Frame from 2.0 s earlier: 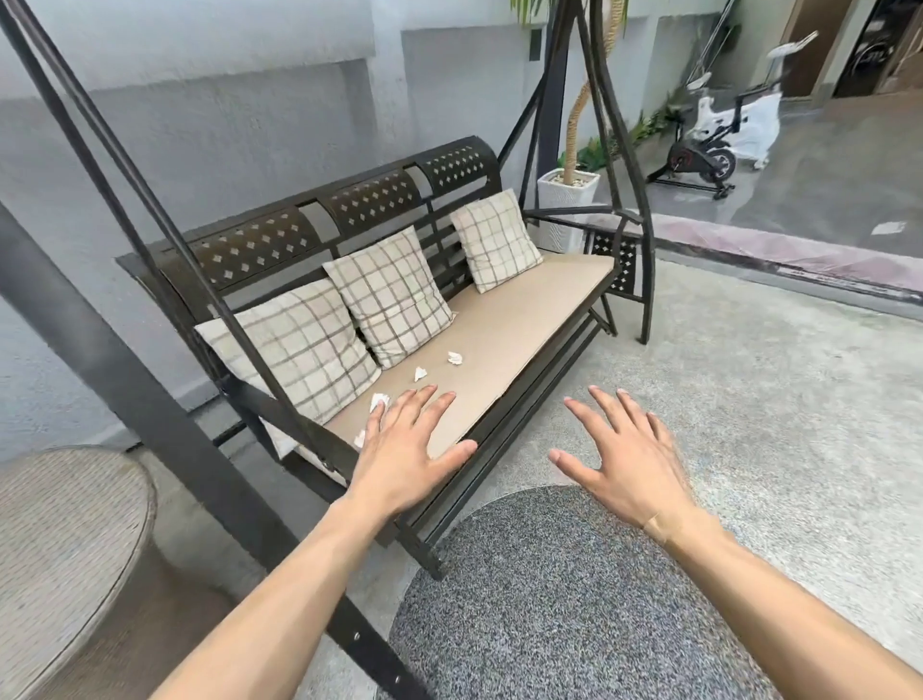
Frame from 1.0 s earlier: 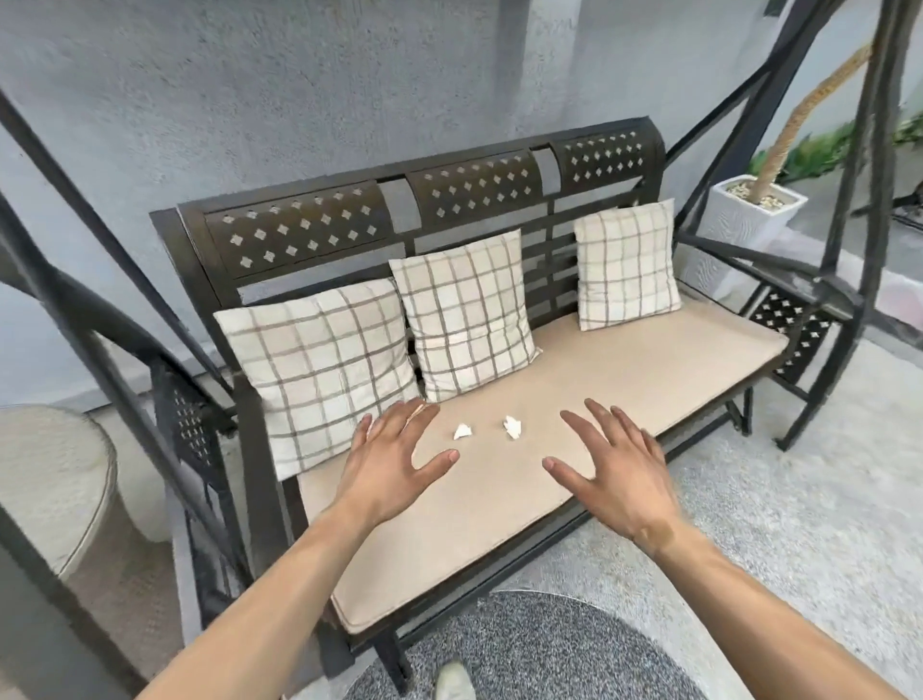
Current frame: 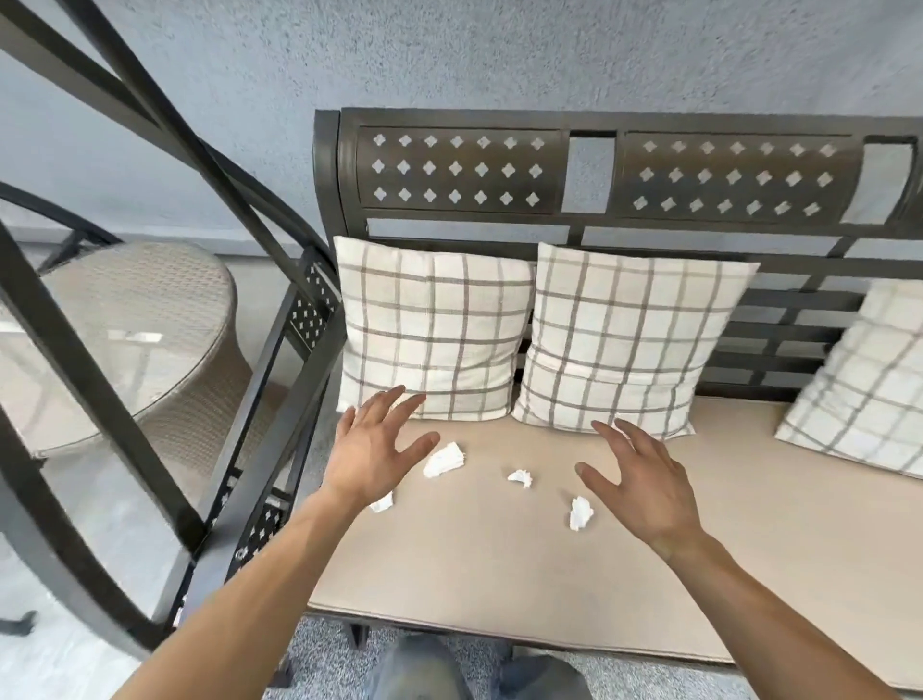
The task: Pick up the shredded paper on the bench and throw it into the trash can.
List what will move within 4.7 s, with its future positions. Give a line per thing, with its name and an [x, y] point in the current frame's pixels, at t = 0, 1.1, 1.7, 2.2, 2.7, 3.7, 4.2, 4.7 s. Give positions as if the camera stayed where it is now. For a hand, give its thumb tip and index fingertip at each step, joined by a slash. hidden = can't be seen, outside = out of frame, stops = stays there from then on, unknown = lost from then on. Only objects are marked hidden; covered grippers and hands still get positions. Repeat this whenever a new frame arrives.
large white paper scrap: [444, 460] [444, 460] [451, 456] [452, 467] [454, 454] [140, 545] hidden hidden
small white paper scrap: [521, 478] [521, 478] [521, 478] [511, 480] [513, 465] [289, 462] outside hidden
crumpled white paper scrap: [580, 512] [574, 513] [519, 485] [512, 489] hidden hidden hidden hidden
left hand: [434, 433]/[421, 391] [384, 502]/[389, 487] [436, 466]/[451, 442] [435, 468]/[443, 459] [436, 455]/[444, 448] [79, 597]/[104, 550] unknown
right hand: [582, 462]/[599, 420] [576, 523]/[572, 505] [524, 490]/[516, 490] [519, 488]/[511, 490] [525, 465]/[512, 450] [299, 477]/[267, 475] outside unknown

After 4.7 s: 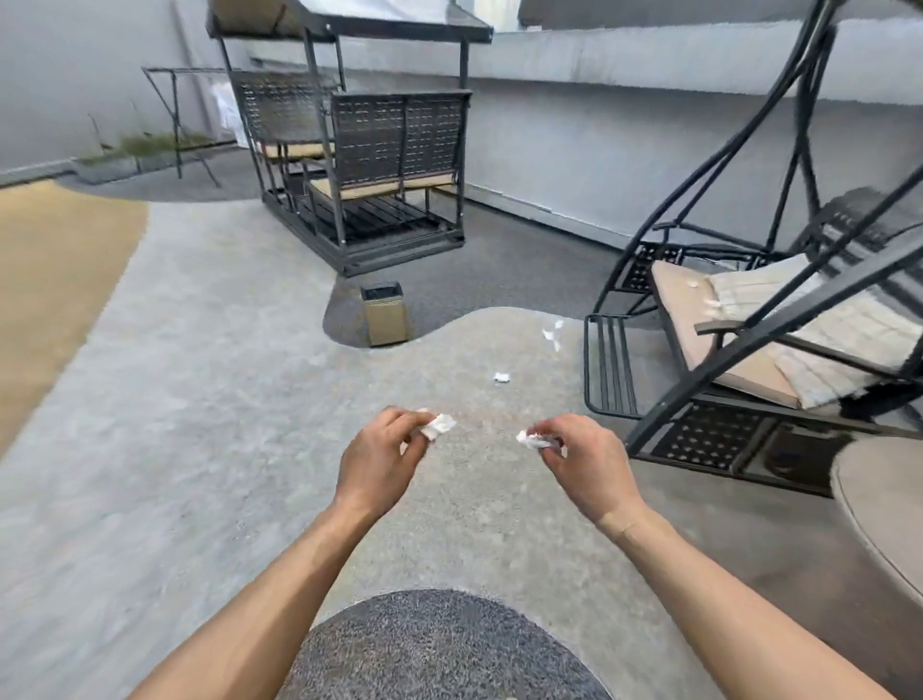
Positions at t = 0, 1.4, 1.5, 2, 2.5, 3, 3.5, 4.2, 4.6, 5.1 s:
large white paper scrap: [438, 426] [352, 241] [353, 234] [369, 212] [363, 193] [360, 188] [370, 193] [370, 255] [374, 289] [377, 275]
small white paper scrap: [532, 440] [388, 236] [387, 230] [395, 206] [387, 193] [380, 191] [386, 195] [388, 255] [390, 287] [385, 272]
left hand: [423, 428]/[432, 419] [346, 237]/[348, 234] [350, 232]/[351, 229] [365, 208]/[367, 206] [360, 191]/[362, 189] [357, 185]/[359, 183] [368, 191]/[369, 190] [369, 253]/[368, 254] [373, 287]/[372, 288] [373, 275]/[371, 277]
right hand: [539, 444]/[529, 432] [391, 239]/[388, 234] [391, 234]/[387, 229] [400, 206]/[395, 203] [390, 194]/[387, 191] [383, 191]/[380, 188] [387, 195]/[385, 193] [390, 254]/[389, 254] [391, 286]/[392, 287] [387, 271]/[390, 273]

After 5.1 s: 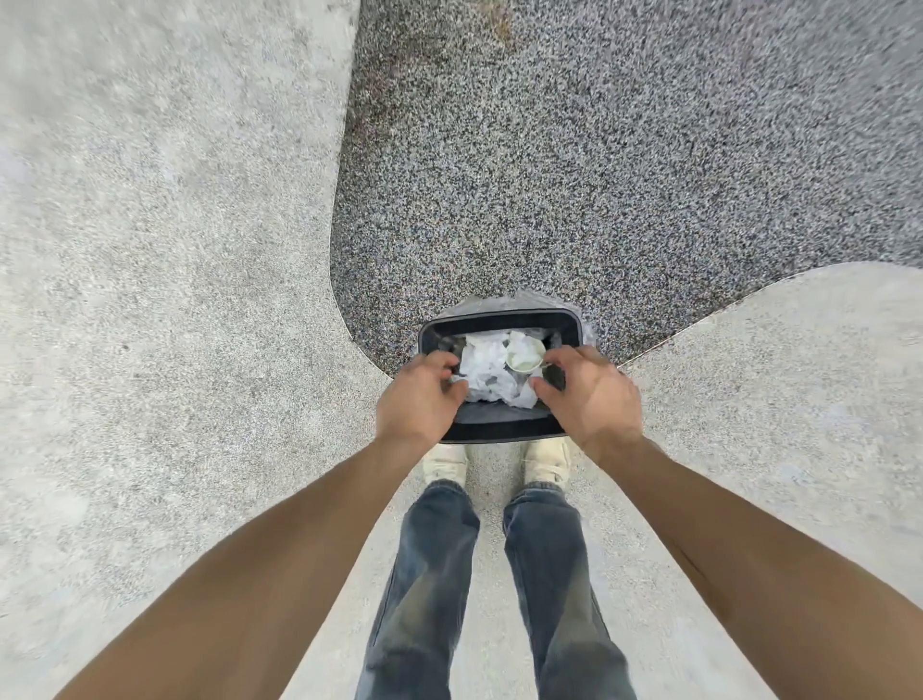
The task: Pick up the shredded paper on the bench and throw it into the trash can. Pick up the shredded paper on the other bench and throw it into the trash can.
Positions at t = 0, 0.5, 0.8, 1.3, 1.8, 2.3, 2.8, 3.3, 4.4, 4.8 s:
left hand: [464, 380]/[456, 358] [744, 33]/outside unknown

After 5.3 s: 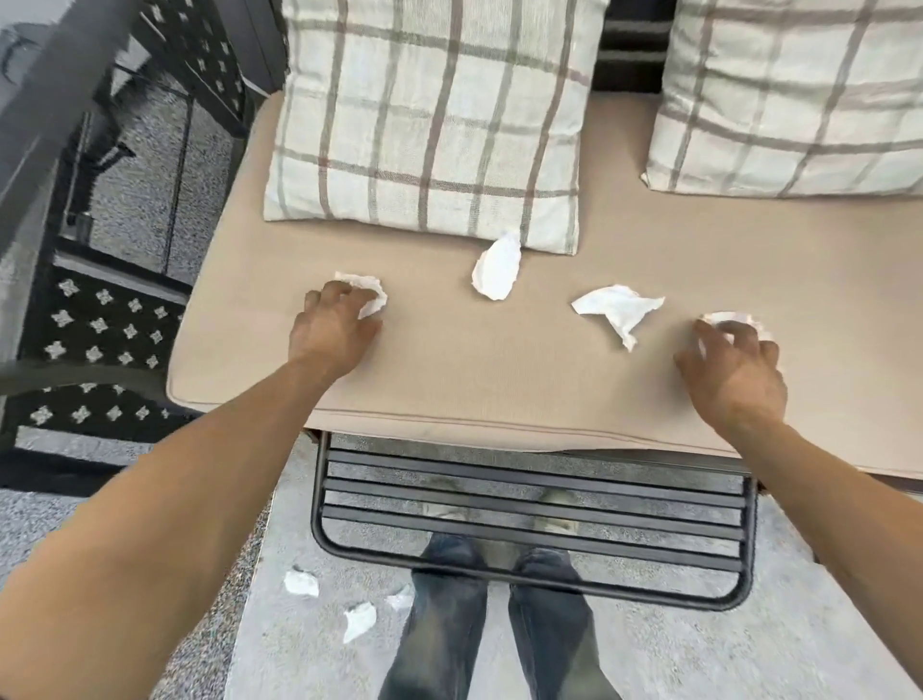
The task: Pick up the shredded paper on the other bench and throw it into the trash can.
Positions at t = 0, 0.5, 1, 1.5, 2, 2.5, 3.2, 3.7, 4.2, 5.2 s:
small white paper scrap: [363, 292] [383, 293] hidden hidden hidden hidden hidden hidden hidden hidden
oval white paper scrap: [498, 267] [498, 267] [507, 267] [501, 268] [506, 252] outside hidden hidden hidden hidden
twisted white paper scrap: [619, 310] [619, 310] [595, 304] [589, 324] [614, 316] outside hidden hidden hidden hidden
square white paper scrap: [728, 326] [705, 330] hidden hidden hidden hidden hidden hidden hidden hidden
left hand: [372, 319]/[370, 293] [366, 301]/[373, 300] [486, 277]/[511, 249] [482, 275]/[485, 269] [481, 251]/[490, 254] outside unknown
right hand: [689, 354]/[697, 331] [720, 340]/[694, 336] [610, 316]/[596, 272] [605, 321]/[596, 317] [645, 304]/[638, 286] outside unknown

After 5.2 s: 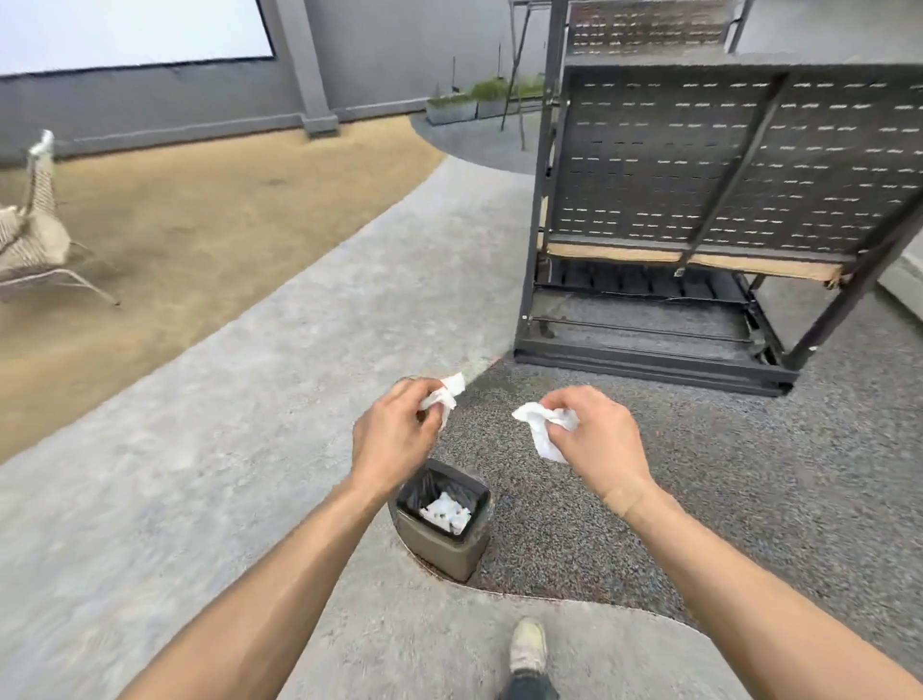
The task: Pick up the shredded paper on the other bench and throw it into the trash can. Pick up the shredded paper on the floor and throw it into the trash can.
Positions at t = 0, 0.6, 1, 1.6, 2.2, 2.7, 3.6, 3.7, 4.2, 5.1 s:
oval white paper scrap: [446, 394] [441, 345] [427, 381] [428, 480] [430, 491] hidden hidden hidden hidden hidden
twisted white paper scrap: [544, 427] [500, 349] [472, 383] [460, 482] [450, 494] hidden hidden hidden hidden hidden
left hand: [439, 398]/[442, 383] [437, 349]/[436, 339] [425, 383]/[422, 379] [423, 484]/[423, 478] [426, 492]/[425, 485] [488, 434]/[490, 418] outside outside outside outside
right hand: [547, 420]/[539, 400] [504, 348]/[493, 337] [477, 384]/[467, 372] [466, 481]/[462, 473] [458, 491]/[458, 479] [518, 432]/[530, 416] outside outside outside outside

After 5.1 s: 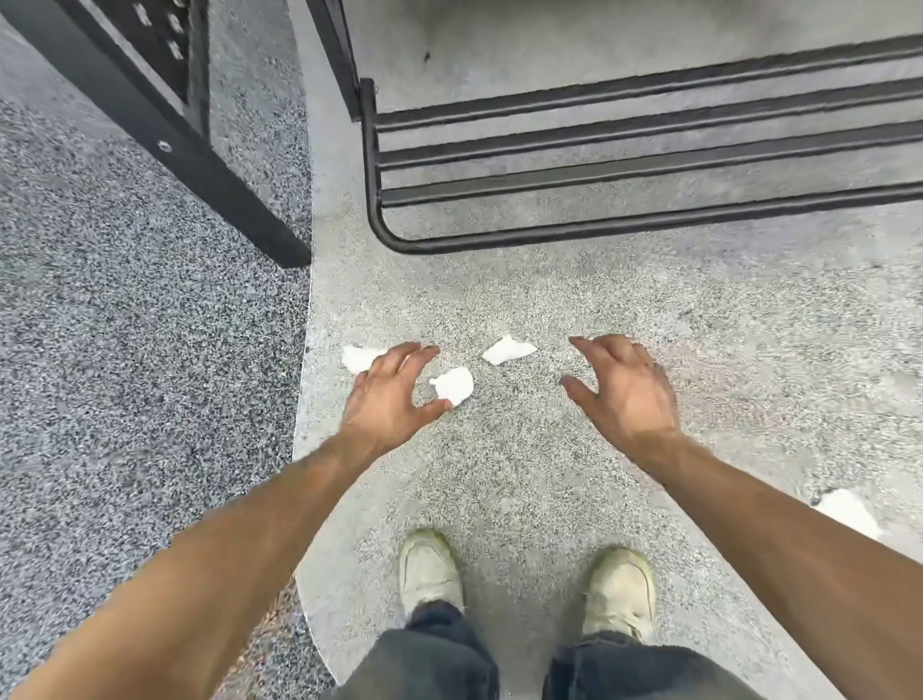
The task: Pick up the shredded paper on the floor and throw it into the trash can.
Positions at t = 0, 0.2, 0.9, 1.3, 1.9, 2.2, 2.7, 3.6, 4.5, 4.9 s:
flat white paper scrap: [361, 358] [361, 358] [361, 358] [361, 358] [357, 355] [386, 342] stops
rounded white paper scrap: [453, 385] [453, 385] [465, 384] [424, 361] [379, 362] [426, 347] [630, 372] [759, 394] hidden hidden
narrow white paper scrap: [508, 349] [508, 349] [498, 364] [527, 382] [564, 386] [671, 410] [830, 522] hidden hidden hidden
broad white paper scrap: [848, 512] [848, 512] [848, 512] [848, 512] [848, 512] [848, 512] [841, 508] [922, 483] hidden hidden
left hand: [448, 400]/[432, 344] [459, 399]/[450, 351] [451, 396]/[458, 385] [407, 373]/[412, 352] [374, 374]/[360, 372] [425, 351]/[420, 352] [629, 370]/[628, 360] [751, 392]/[751, 383] unknown
right hand: [565, 375]/[576, 335] [533, 368]/[532, 334] [509, 373]/[516, 368] [543, 378]/[539, 380] [579, 388]/[566, 376] [687, 410]/[674, 402] [852, 530]/[852, 522] outside unknown

